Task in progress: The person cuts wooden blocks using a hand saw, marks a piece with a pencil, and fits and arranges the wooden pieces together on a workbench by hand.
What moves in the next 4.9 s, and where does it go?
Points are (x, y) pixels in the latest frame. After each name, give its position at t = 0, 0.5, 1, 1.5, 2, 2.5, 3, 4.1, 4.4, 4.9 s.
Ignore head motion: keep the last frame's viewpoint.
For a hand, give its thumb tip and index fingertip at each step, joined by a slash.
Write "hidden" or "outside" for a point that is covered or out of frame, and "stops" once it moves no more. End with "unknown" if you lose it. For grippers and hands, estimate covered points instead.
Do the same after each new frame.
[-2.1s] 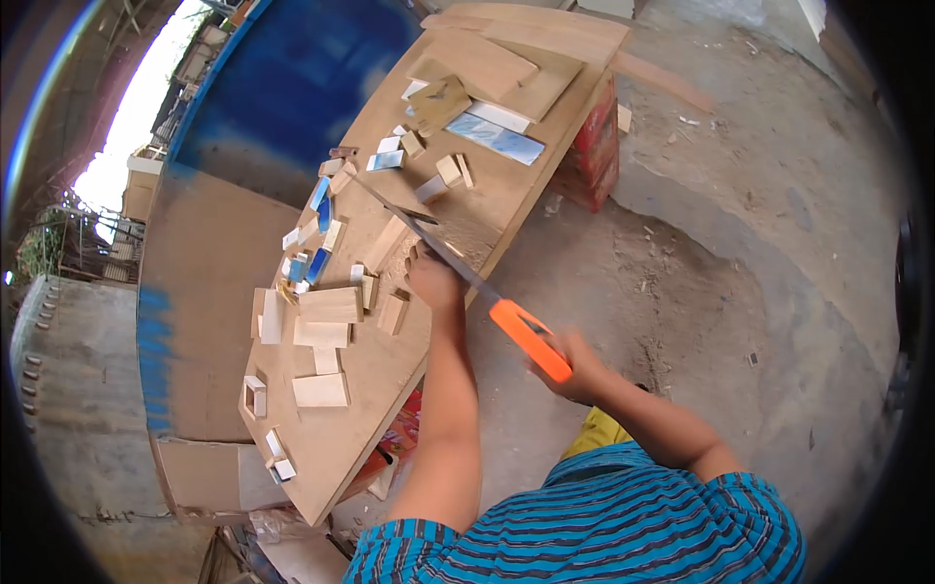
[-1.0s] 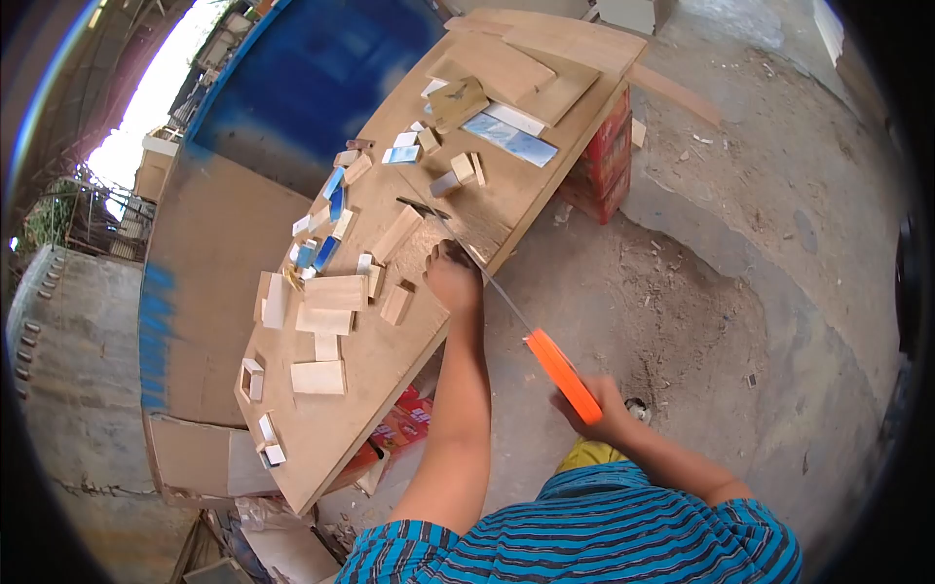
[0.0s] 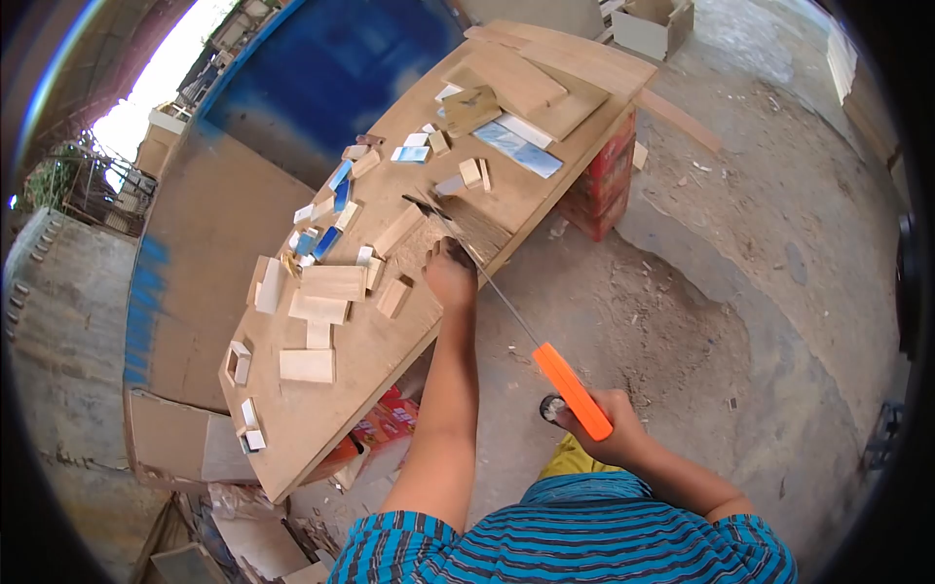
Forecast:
hand saw with orange handle: (530, 334) (547, 352) (533, 350) (534, 359) (521, 324) (471, 270) (467, 266) (515, 334) (530, 328) (518, 321)
right hand: (555, 420)/(565, 412) (573, 439)/(583, 415) (556, 437)/(567, 418) (552, 453)/(565, 435) (545, 395)/(554, 387) (495, 345)/(501, 332) (492, 334)/(501, 328) (520, 420)/(529, 409) (556, 411)/(562, 390) (536, 409)/(550, 394)

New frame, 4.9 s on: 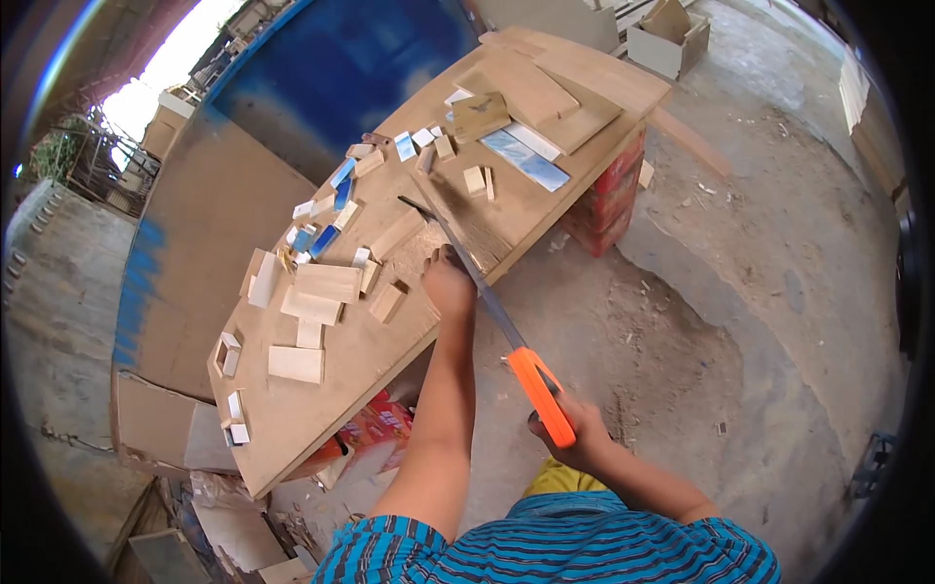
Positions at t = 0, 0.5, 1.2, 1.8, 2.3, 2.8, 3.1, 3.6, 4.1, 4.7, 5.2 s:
hand saw with orange handle: (513, 337) (487, 309) (539, 369) (491, 301) (513, 342) (477, 277) (520, 347) (522, 338) (509, 329) (507, 330) (531, 355)
right hand: (525, 428)/(540, 414) (505, 395)/(513, 379) (555, 454)/(565, 447) (503, 374)/(510, 369) (521, 412)/(534, 409) (493, 346)/(503, 345) (523, 430)/(536, 426) (547, 426)/(559, 401) (537, 407)/(540, 390) (521, 407)/(535, 402) (546, 442)/(560, 433)

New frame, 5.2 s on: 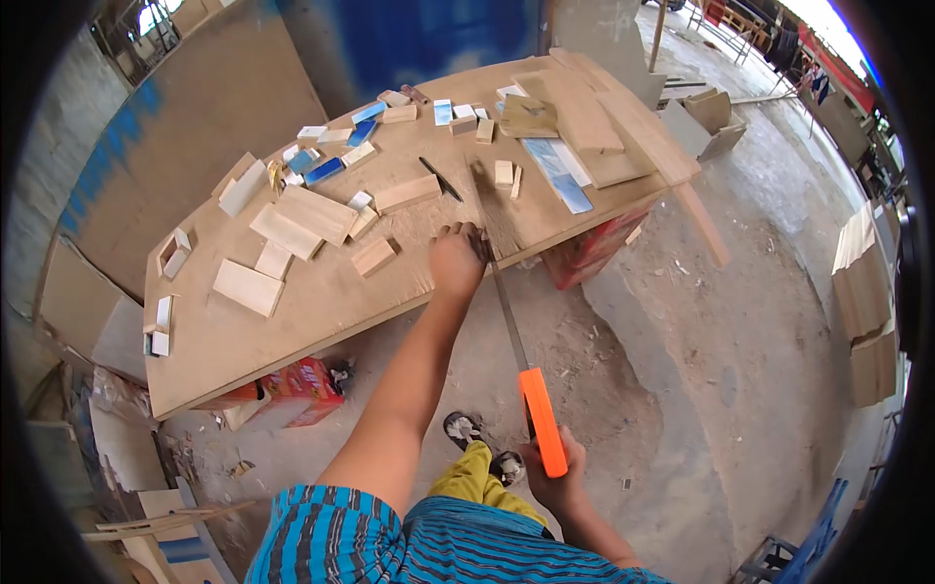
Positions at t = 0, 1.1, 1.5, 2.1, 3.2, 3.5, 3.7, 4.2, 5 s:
hand saw with orange handle: (522, 358) (497, 294) (504, 286) (522, 337) (525, 339) (509, 266) (514, 359) (511, 285) (520, 337)
left hand: (474, 235)/(473, 237) (474, 260)/(472, 240) (478, 248)/(473, 242) (473, 242)/(465, 231) (482, 263)/(481, 251) (482, 259)/(481, 248) (472, 252)/(469, 247) (476, 244)/(473, 231) (468, 243)/(464, 229)
right hand: (514, 447)/(530, 441) (484, 373)/(501, 367) (488, 380)/(502, 375) (502, 429)/(517, 420) (513, 423)/(522, 419) (501, 348)/(510, 340) (508, 439)/(514, 433) (502, 372)/(509, 363) (514, 409)/(519, 401)

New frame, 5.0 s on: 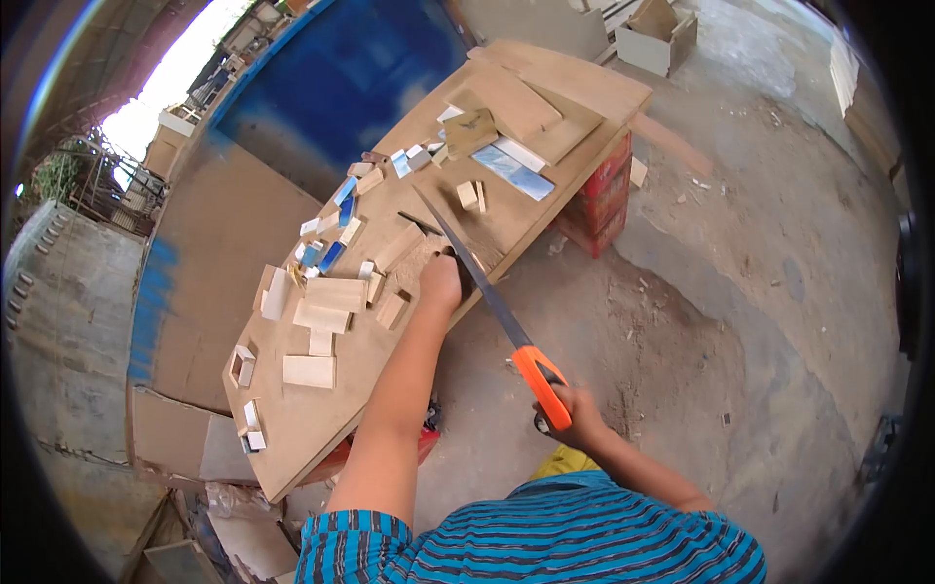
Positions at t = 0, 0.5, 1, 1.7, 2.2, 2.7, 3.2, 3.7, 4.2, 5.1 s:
hand saw with orange handle: (516, 334) (527, 344) (525, 354) (510, 340) (507, 275) (507, 306) (528, 338) (510, 309) (527, 345) (480, 285)
left hand: (458, 269)/(451, 259) (457, 276)/(449, 262) (445, 268)/(445, 262) (438, 266)/(438, 260) (470, 277)/(461, 269) (465, 278)/(461, 273) (465, 272)/(459, 260) (448, 265)/(449, 253) (468, 279)/(461, 265) (459, 260)/(458, 258)
right hand: (532, 397)/(536, 389) (549, 418)/(555, 408) (544, 424)/(545, 414) (533, 420)/(536, 410) (535, 339)/(540, 339) (524, 366)/(531, 363) (541, 398)/(549, 395) (530, 374)/(538, 371) (543, 408)/(549, 403) (497, 357)/(504, 352)

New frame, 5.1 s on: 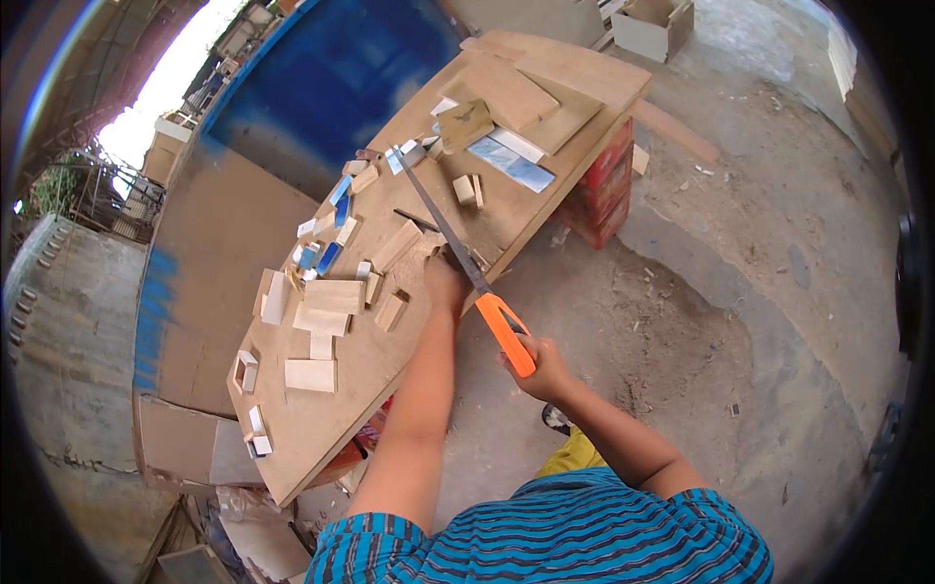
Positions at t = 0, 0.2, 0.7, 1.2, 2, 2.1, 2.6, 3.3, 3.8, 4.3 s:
hand saw with orange handle: (479, 285) (494, 284) (527, 341) (529, 335) (523, 314) (525, 316) (519, 325) (509, 317) (522, 314) (482, 265)
right hand: (499, 359)/(506, 353) (509, 348)/(516, 345) (544, 411)/(551, 407) (550, 406)/(560, 400) (559, 379)/(567, 382) (558, 382)/(566, 385) (542, 397)/(551, 396) (527, 387)/(536, 386) (560, 381)/(562, 374) (518, 321)/(528, 331)

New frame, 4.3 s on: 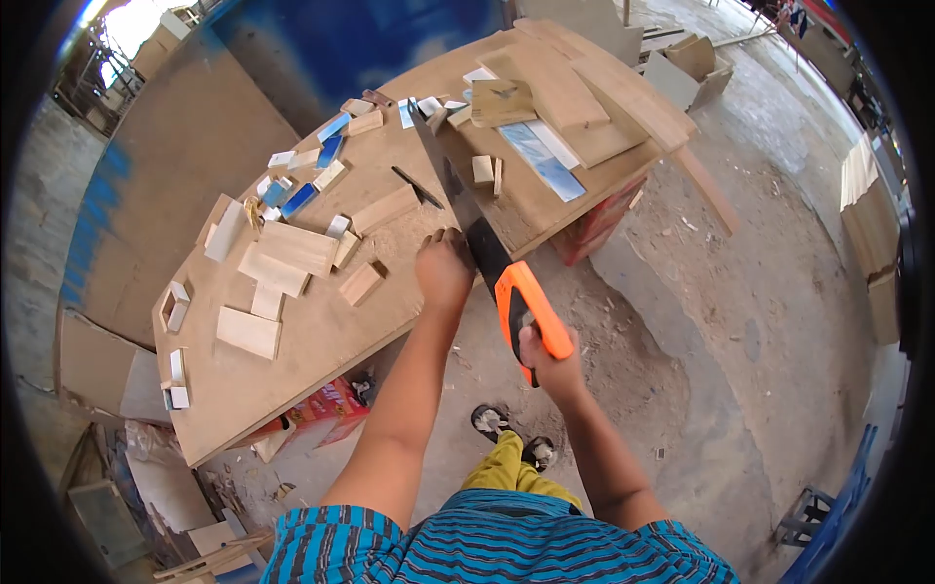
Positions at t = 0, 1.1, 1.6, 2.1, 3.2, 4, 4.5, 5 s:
hand saw with orange handle: (495, 264) (499, 296) (525, 334) (504, 300) (509, 327) (498, 289) (513, 325) (506, 328)
right hand: (521, 337)/(527, 351) (499, 388)/(512, 391) (544, 417)/(555, 426) (520, 383)/(531, 391) (517, 412)/(526, 419) (511, 369)/(523, 380) (525, 409)/(531, 414) (514, 409)/(527, 415)

